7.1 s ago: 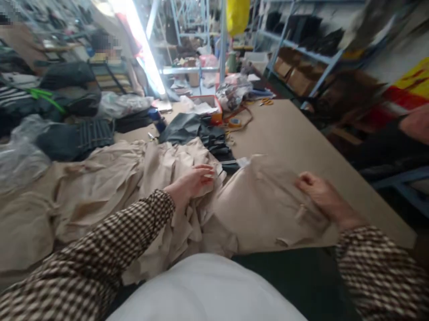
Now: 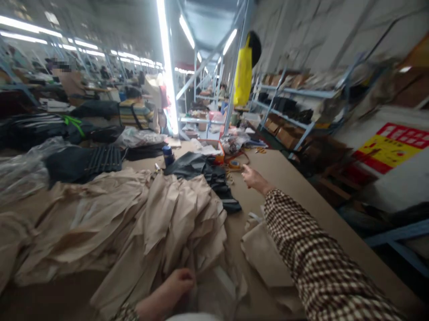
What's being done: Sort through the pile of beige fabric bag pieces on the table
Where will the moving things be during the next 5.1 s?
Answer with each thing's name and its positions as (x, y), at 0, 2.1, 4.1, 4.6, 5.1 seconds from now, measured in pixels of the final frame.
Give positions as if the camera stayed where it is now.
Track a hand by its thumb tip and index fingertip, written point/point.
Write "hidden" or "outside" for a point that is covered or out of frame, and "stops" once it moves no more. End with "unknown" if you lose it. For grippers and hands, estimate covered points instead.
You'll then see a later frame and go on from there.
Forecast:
beige fabric piece with white label: (211, 285) (215, 227) (219, 272) (243, 211) (284, 247)
left hand: (198, 282)/(195, 283) (221, 229)/(224, 230) (211, 207)/(209, 211) (198, 207)/(197, 206) (204, 257)/(206, 258)

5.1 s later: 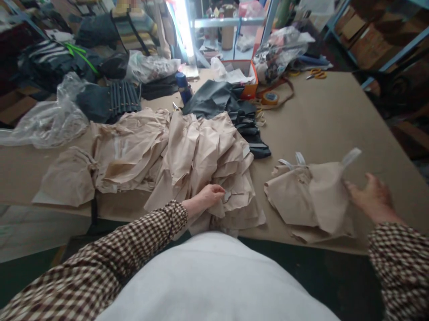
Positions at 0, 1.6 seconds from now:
left hand: (225, 195)/(227, 195) (227, 206)/(230, 204)
right hand: (343, 179)/(349, 176) (326, 207)/(314, 193)

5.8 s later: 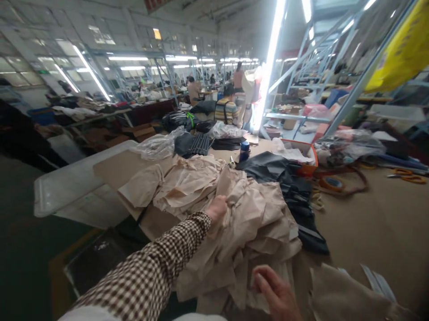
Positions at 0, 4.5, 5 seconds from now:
beige fabric piece with buttoned pocket: (225, 210) hidden outside
folded beige fabric piece: hidden (214, 225) (223, 221)
left hand: (229, 205)/(228, 201) (215, 207)/(213, 203) (224, 216)/(224, 221)

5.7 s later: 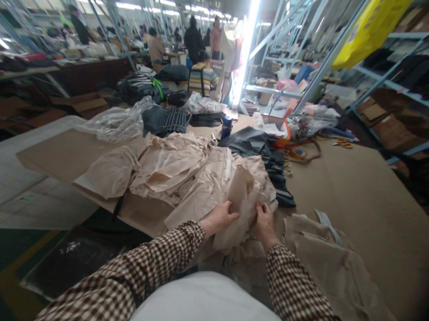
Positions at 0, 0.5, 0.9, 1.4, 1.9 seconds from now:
folded beige fabric piece: (240, 207) (228, 205) (228, 218) (233, 218) (253, 216)
left hand: (239, 214)/(234, 209) (234, 205)/(231, 202) (233, 209)/(232, 204) (226, 208)/(226, 204) (259, 200)/(259, 191)
right hand: (258, 203)/(255, 204) (223, 228)/(218, 219) (244, 210)/(240, 206) (243, 224)/(239, 220) (256, 201)/(249, 190)

